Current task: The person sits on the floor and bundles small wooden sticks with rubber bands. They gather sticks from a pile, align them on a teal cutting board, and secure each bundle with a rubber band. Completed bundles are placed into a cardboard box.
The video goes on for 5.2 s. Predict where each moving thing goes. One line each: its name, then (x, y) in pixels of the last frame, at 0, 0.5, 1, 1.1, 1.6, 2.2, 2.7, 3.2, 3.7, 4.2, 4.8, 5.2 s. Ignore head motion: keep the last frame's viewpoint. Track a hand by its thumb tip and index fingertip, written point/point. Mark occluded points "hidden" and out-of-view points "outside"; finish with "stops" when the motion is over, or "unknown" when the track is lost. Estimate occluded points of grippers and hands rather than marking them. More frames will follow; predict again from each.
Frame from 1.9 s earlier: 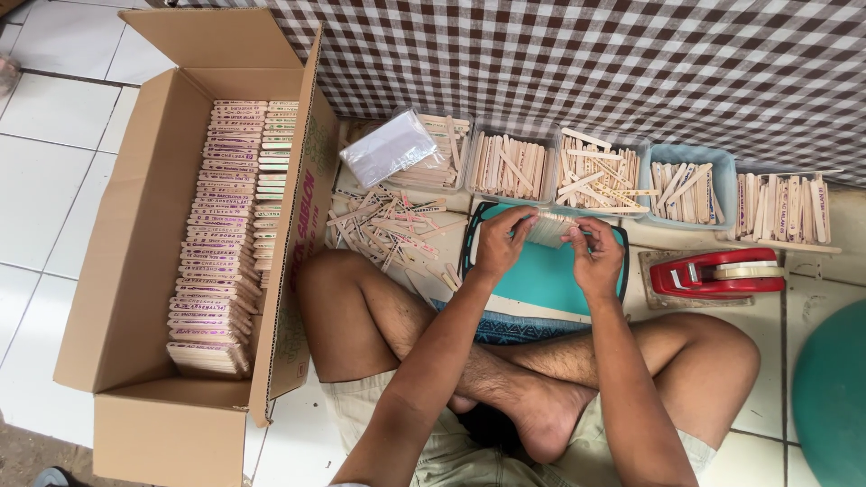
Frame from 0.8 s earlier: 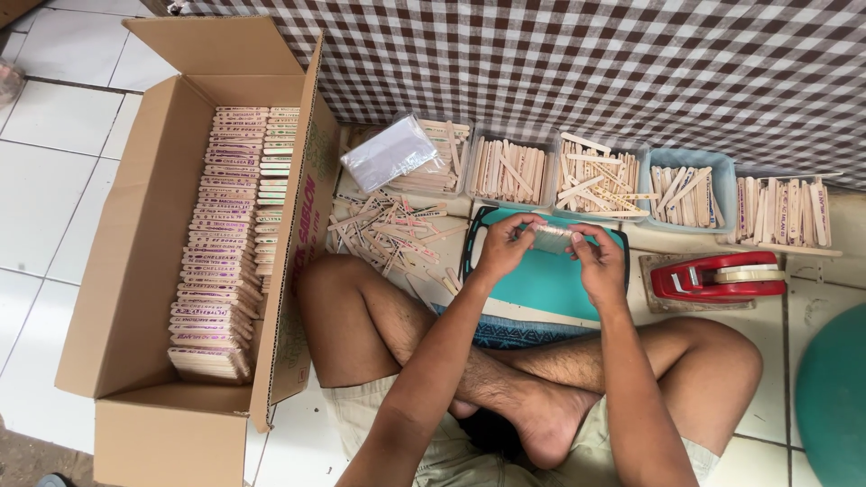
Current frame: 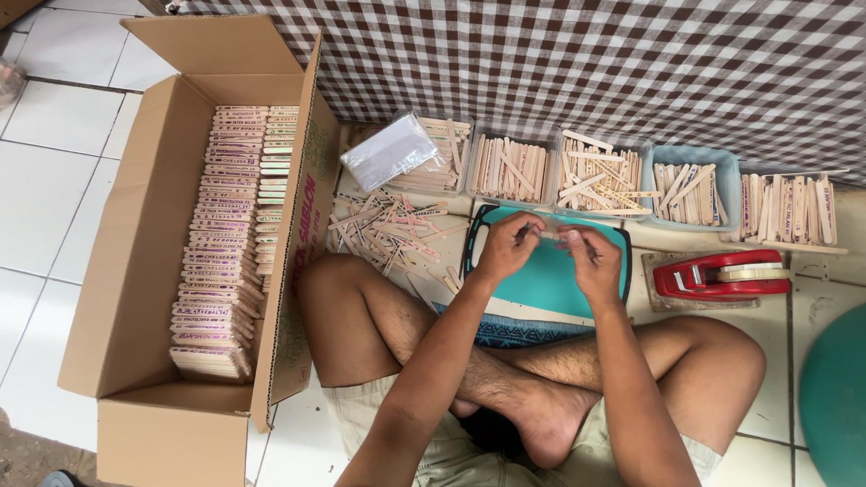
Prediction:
clear plastic packet of wooden sticks: (552, 234) (550, 238) (551, 235) (552, 235) (551, 237) (552, 241) (556, 241) (556, 236) (560, 239) (561, 241) (562, 239) (568, 244)
left hand: (533, 227)/(544, 227) (532, 225)/(525, 211) (534, 222)/(539, 216) (534, 221)/(539, 215) (537, 224)/(535, 215) (536, 227)/(545, 222) (548, 234)/(546, 229) (550, 231)/(551, 223) (553, 235)/(553, 226) (554, 236)/(554, 227) (553, 238)/(556, 229) (563, 246)/(564, 237)
right hand: (568, 230)/(560, 232) (572, 233)/(589, 220) (574, 230)/(577, 225) (577, 228)/(578, 225) (577, 230)/(583, 225) (579, 236)/(570, 231) (579, 237)/(567, 236) (591, 241)/(586, 236) (712, 271)/(705, 276) (699, 276)/(694, 277) (619, 247)/(619, 248) (573, 247)/(573, 246)

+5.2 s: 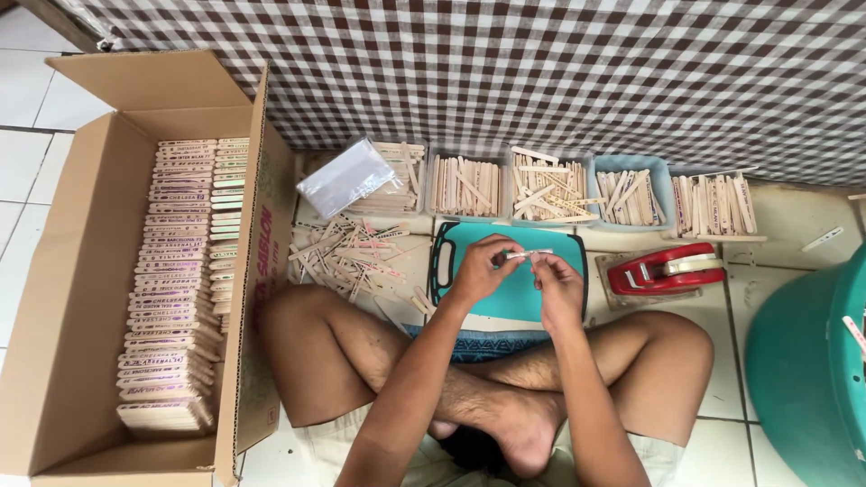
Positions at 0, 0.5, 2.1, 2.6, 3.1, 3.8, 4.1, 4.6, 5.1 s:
clear plastic packet of wooden sticks: (528, 256) (529, 254) hidden (91, 374) (187, 400) (170, 402) (160, 405) (174, 363) (174, 363)
left hand: (523, 259)/(523, 250) (522, 261)/(523, 252) (493, 220)/(506, 229) unknown

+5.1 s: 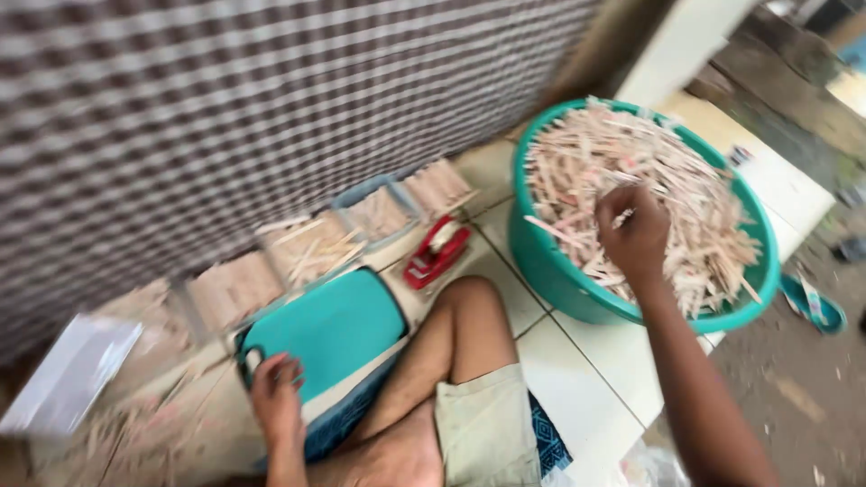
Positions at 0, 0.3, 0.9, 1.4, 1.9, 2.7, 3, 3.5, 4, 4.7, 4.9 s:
handful of wooden sticks: hidden hidden (704, 251) (776, 232) outside (709, 100) (397, 128) (204, 257) (190, 275) (196, 274) (195, 269)
left hand: (291, 365)/(284, 356) (290, 354)/(291, 354) (326, 294)/(326, 292) (334, 279)/(334, 277) (333, 277)/(335, 276) (334, 284)/(333, 275) (300, 274)/(299, 269) (143, 247)/(156, 246) (109, 248)/(111, 250) (135, 253)/(134, 254) (131, 254)/(130, 255)
right hand: (596, 205)/(608, 213) (643, 244)/(645, 157) (690, 285)/(699, 236) (782, 265)/(805, 232) outside (686, 112)/(768, 97) (404, 143)/(439, 117) (215, 278)/(219, 246) (202, 289)/(197, 240) (214, 315)/(208, 287) (211, 306)/(210, 293)

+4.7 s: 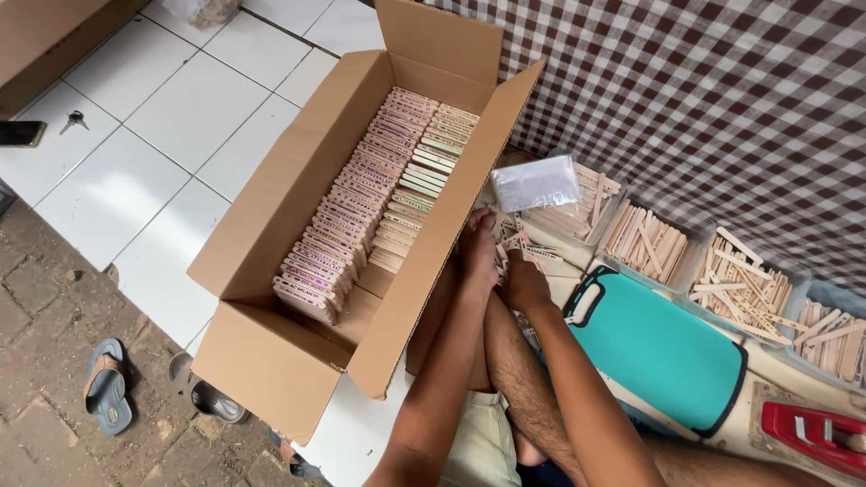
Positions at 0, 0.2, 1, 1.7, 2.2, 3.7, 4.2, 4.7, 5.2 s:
handful of wooden sticks: (511, 249) (514, 246) (545, 249) (534, 270) (540, 267) (542, 286) (606, 343) (656, 354) (689, 356)
left hand: (494, 212)/(488, 209) (491, 212)/(486, 208) (518, 213)/(528, 210) (521, 236)/(536, 228) (561, 275)/(547, 251) (540, 228)/(557, 254) (494, 216)/(520, 247) (668, 331)/(661, 310) (678, 425)/(679, 353)
right hand: (497, 286)/(506, 260) (503, 279)/(505, 266) (542, 281)/(546, 259) (505, 298)/(520, 275) (509, 303)/(514, 291) (512, 311)/(526, 286) (588, 376)/(597, 366) (625, 349)/(631, 346) (662, 347)/(662, 345)

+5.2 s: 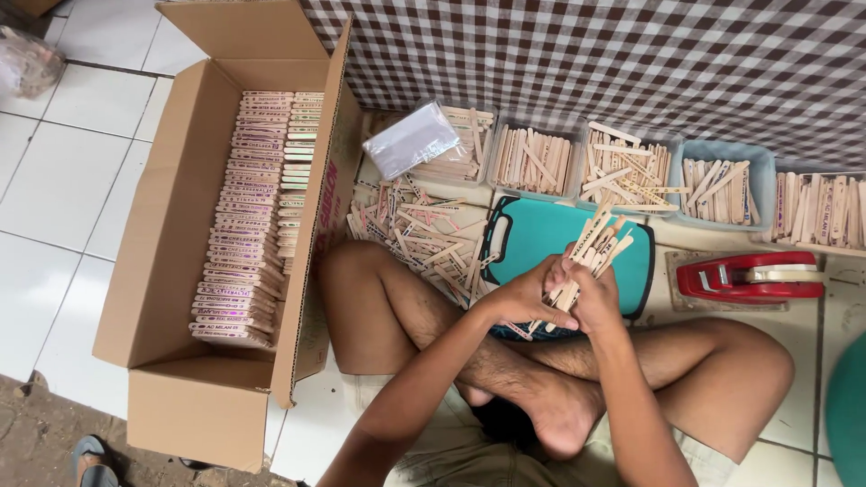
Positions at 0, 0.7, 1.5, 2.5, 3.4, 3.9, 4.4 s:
handful of wooden sticks: (583, 260) (584, 251) (572, 265) (586, 247) (562, 246) (572, 251) (606, 243)
left hand: (581, 328)/(576, 259) (551, 227)/(583, 222) (592, 293)/(590, 236) (544, 211)/(558, 238) (551, 218)/(568, 215) (569, 242)/(569, 237) (519, 295)/(517, 294)
right hand: (560, 259)/(561, 258) (557, 240)/(567, 246) (546, 250)/(554, 256) (555, 245)/(567, 248) (546, 260)/(545, 250) (552, 261)/(555, 258) (586, 232)/(596, 232)

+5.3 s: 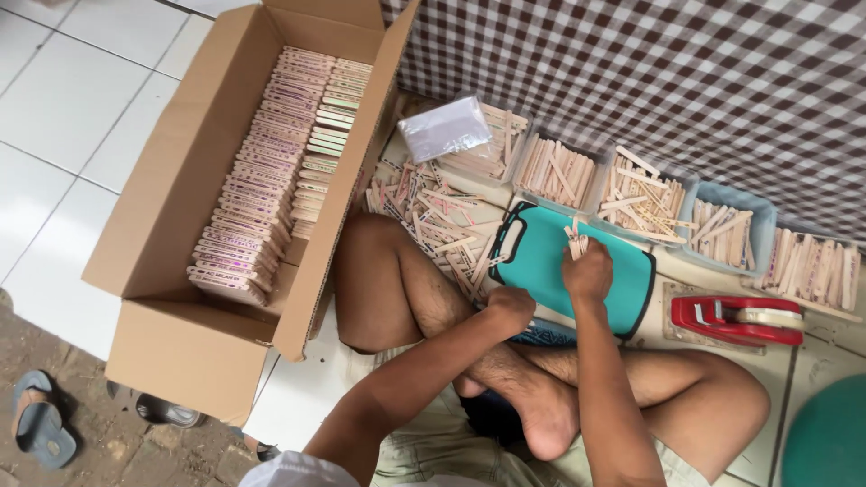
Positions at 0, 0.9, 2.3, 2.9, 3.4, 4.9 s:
handful of wooden sticks: (578, 243) (566, 273) (546, 287) (541, 262) (560, 259) (574, 257)
few loose wooden sticks: hidden hidden (492, 245) (523, 209) (551, 224) hidden
left hand: (532, 306)/(521, 305) (532, 294)/(524, 287) (477, 255)/(471, 255) (523, 224)/(530, 228) (552, 240)/(552, 250) (603, 259)/(614, 224)
right hand: (566, 250)/(581, 248) (546, 285)/(553, 281) (536, 300)/(541, 296) (506, 271)/(531, 248) (542, 260)/(546, 260) (548, 251)/(556, 253)

